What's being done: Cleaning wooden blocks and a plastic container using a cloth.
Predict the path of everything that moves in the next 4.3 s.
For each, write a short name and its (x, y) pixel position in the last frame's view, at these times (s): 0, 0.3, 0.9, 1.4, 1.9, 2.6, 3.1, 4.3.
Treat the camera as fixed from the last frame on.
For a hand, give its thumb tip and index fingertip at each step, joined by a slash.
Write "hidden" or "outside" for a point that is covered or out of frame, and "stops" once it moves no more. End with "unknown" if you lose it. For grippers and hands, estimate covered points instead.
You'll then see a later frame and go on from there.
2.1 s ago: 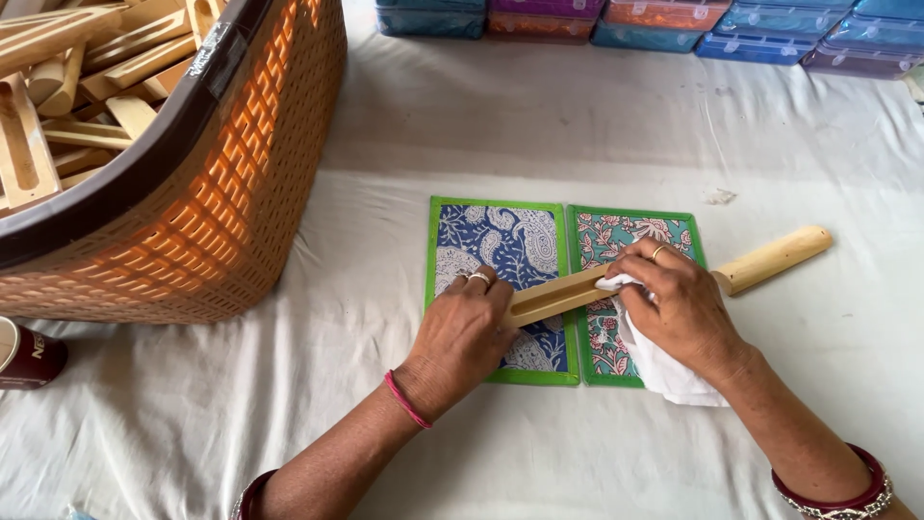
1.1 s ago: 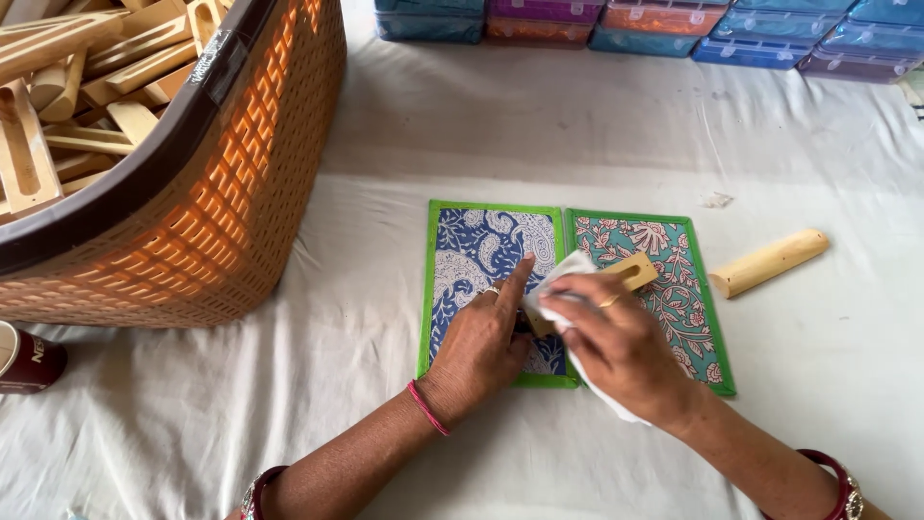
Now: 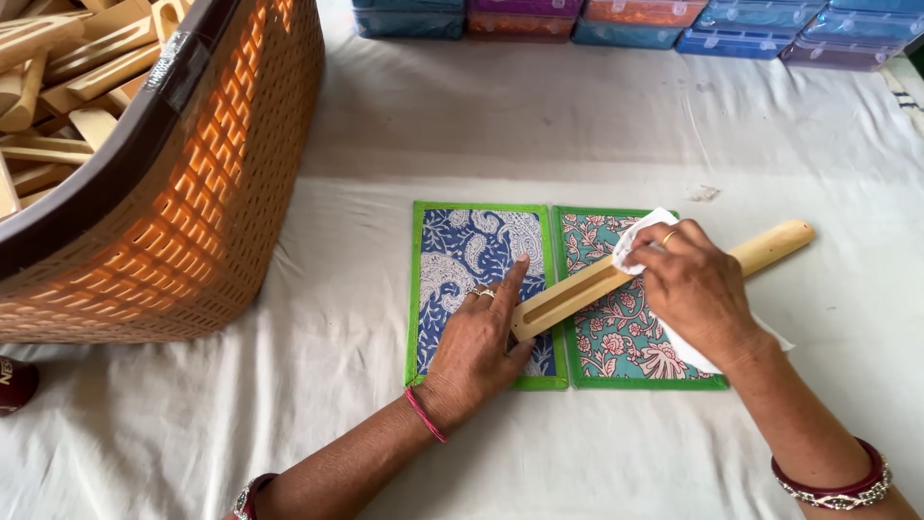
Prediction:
white cloth: (668, 289) (604, 286) (586, 297) (584, 295) (677, 278) (653, 312) (643, 326) (566, 280)
left hand: (525, 346)/(517, 254) (528, 344)/(529, 255) (523, 343)/(538, 263) (520, 343)/(533, 261) (523, 339)/(524, 259) (519, 336)/(534, 258) (518, 330)/(540, 264) (512, 329)/(501, 240)
right hand: (647, 268)/(630, 266) (584, 308)/(573, 305) (569, 328)/(551, 324) (563, 330)/(546, 327) (657, 264)/(634, 259) (638, 279)/(614, 262) (616, 283)/(602, 273) (561, 333)/(524, 294)

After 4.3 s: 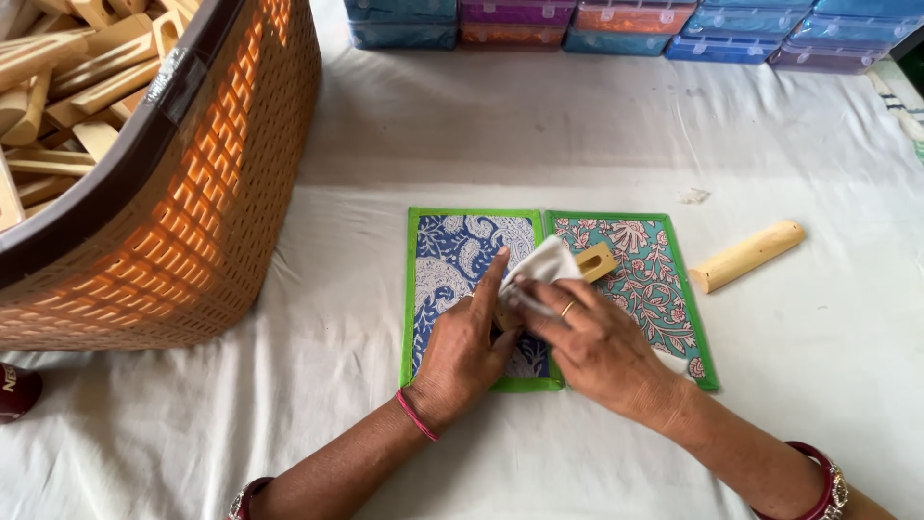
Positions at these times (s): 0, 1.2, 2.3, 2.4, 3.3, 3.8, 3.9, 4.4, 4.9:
slotted wooden block: (554, 285) (564, 285) (542, 283) (537, 290) (506, 217) (477, 153) (467, 157) stops
slotted wooden block: (748, 256) (748, 256) (748, 256) (748, 256) (748, 256) (748, 256) (748, 256) (773, 254) (684, 211)
white cloth: (560, 286) (632, 308) (607, 264) (590, 274) (635, 309) (637, 304) (637, 296) (639, 273) (639, 340)
left hand: (507, 335)/(494, 247) (512, 336)/(521, 267) (488, 277)/(509, 286) (481, 271)/(516, 289) (470, 257)/(472, 233) (472, 172)/(472, 136) (553, 173)/(553, 132) (748, 285)/(751, 255) (653, 213)/(656, 200)
right hand: (556, 338)/(518, 300) (606, 303)/(580, 286) (578, 307)/(558, 256) (567, 318)/(540, 272) (622, 269)/(597, 256) (611, 274)/(598, 257) (608, 274)/(598, 254) (611, 284)/(606, 260) (602, 276)/(599, 265)

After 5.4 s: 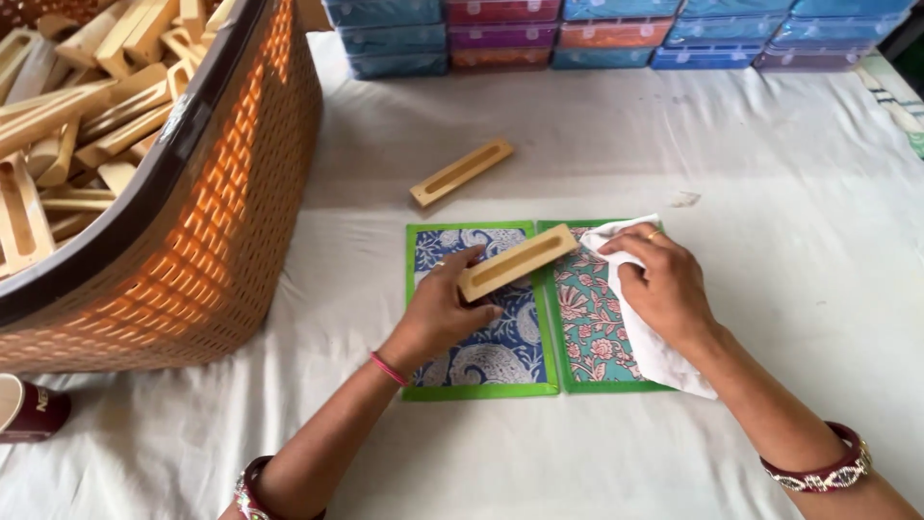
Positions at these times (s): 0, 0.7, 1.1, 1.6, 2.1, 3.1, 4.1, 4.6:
slotted wooden block: (517, 261) (546, 281) (547, 281) (556, 276) (546, 277) (555, 276) (554, 267) (551, 259)
white cloth: (644, 306) (628, 315) (606, 324) (560, 315) (556, 269) (594, 281) (596, 241) (567, 255)
left hand: (497, 305)/(482, 251) (506, 323)/(509, 253) (508, 329)/(516, 260) (507, 328)/(515, 254) (511, 322)/(486, 238) (533, 331)/(514, 248) (510, 309)/(515, 263) (521, 296)/(519, 284)
right hand: (624, 268)/(601, 256) (594, 296)/(570, 281) (575, 308)/(560, 280) (555, 334)/(532, 311) (563, 317)/(529, 267) (607, 294)/(581, 258) (587, 292)/(566, 240) (567, 303)/(538, 253)

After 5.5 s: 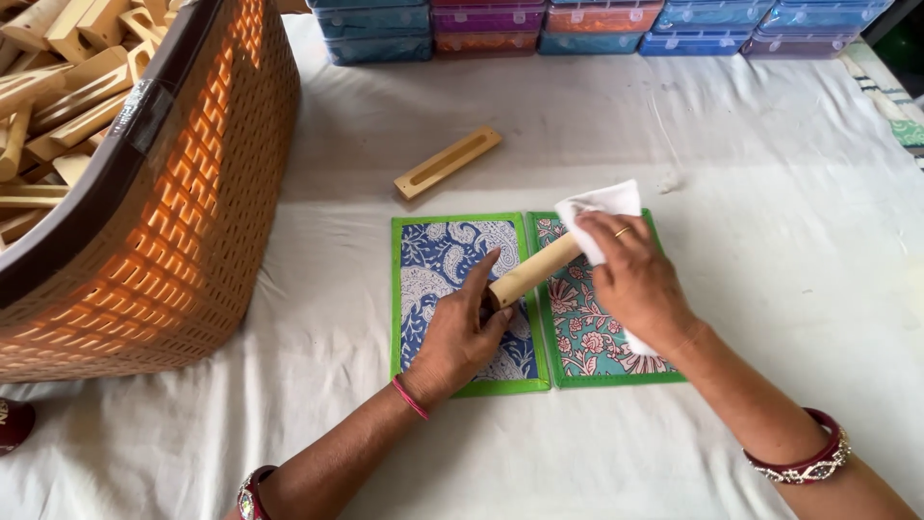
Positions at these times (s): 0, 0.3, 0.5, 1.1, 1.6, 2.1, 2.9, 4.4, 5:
slotted wooden block: (546, 263) (552, 268) (552, 263) (536, 256) (545, 260) (548, 270) (540, 277) (560, 283) (548, 279)
white cloth: (608, 238) (573, 255) (544, 280) (562, 288) (625, 261) (595, 259) (603, 295) (578, 359) (628, 271)
left hand: (507, 314)/(495, 249) (508, 320)/(496, 244) (499, 321)/(487, 239) (494, 279)/(501, 266) (506, 302)/(497, 262) (516, 319)/(506, 259) (507, 311)/(491, 254) (513, 338)/(517, 274) (517, 326)/(501, 265)
right hand: (597, 270)/(577, 222) (570, 304)/(545, 257) (545, 338)/(508, 295) (561, 316)/(531, 307) (619, 267)/(598, 223) (582, 292)/(550, 252) (592, 295)/(564, 278) (559, 344)/(525, 315) (606, 278)/(590, 231)

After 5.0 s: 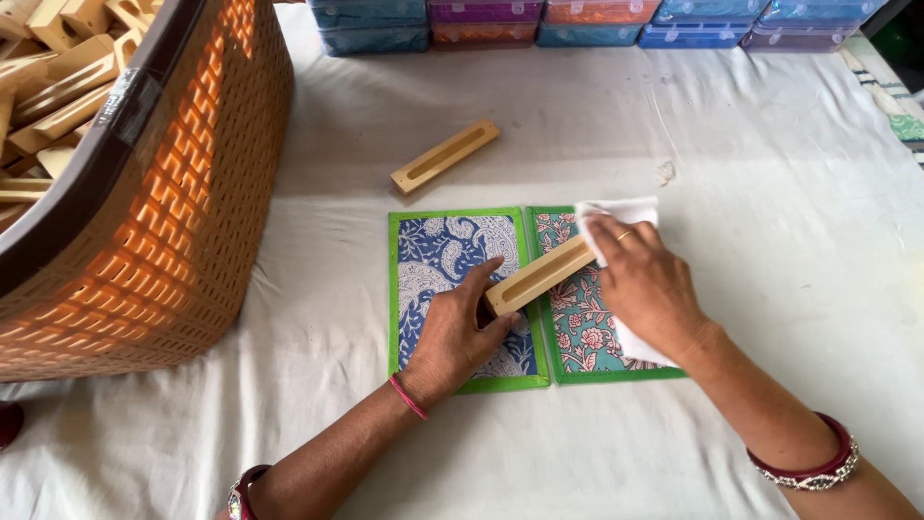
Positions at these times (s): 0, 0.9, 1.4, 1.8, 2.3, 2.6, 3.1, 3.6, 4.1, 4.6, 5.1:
white cloth: (625, 263) (528, 294) (572, 286) (551, 297) (618, 290) (665, 244) (645, 278) (603, 283) (607, 280) (612, 278) (566, 325)
left hand: (514, 320)/(498, 258) (498, 324)/(488, 245) (492, 293)/(502, 264) (492, 295)/(505, 267) (492, 310)/(512, 266) (492, 309)/(505, 265) (498, 321)/(516, 278) stops
right hand: (603, 270)/(588, 223) (537, 341)/(489, 308) (574, 305)/(544, 281) (552, 323)/(515, 293) (593, 293)/(564, 268) (655, 253)/(624, 229) (628, 276)/(599, 246) (595, 287)/(580, 276) (600, 283)/(579, 272) (603, 276)/(586, 252) (553, 327)/(543, 319)

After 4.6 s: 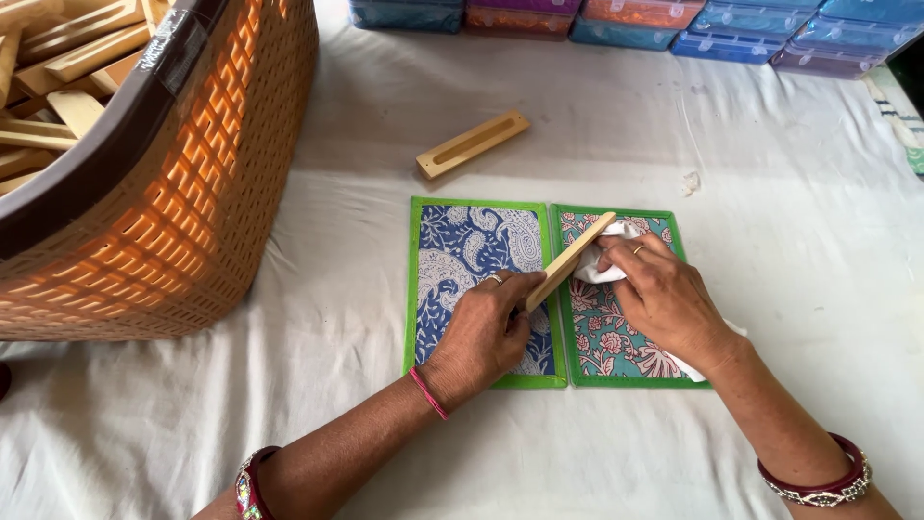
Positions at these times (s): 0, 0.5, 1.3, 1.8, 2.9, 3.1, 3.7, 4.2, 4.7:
slotted wooden block: (570, 260) (570, 253) (590, 263) (618, 246) (585, 275) (574, 279) (576, 271) (576, 257) (572, 259)
white cloth: (632, 282) (586, 324) (673, 299) (652, 286) (627, 284) (625, 276) (629, 284) (585, 268) (640, 258)
left hand: (519, 315)/(541, 274) (517, 311)/(538, 272) (507, 296)/(520, 273) (531, 315)/(524, 256) (528, 276)/(527, 259) (530, 294)/(521, 259) (534, 295)/(523, 261) (533, 288)/(531, 273) (534, 286)/(529, 286)
right hand: (623, 279)/(609, 253) (572, 325)/(563, 317) (653, 256)/(638, 249) (602, 288)/(587, 249) (616, 267)/(597, 236) (615, 262)/(602, 229) (612, 279)/(590, 248) (582, 295)/(552, 258) (613, 274)/(591, 234)

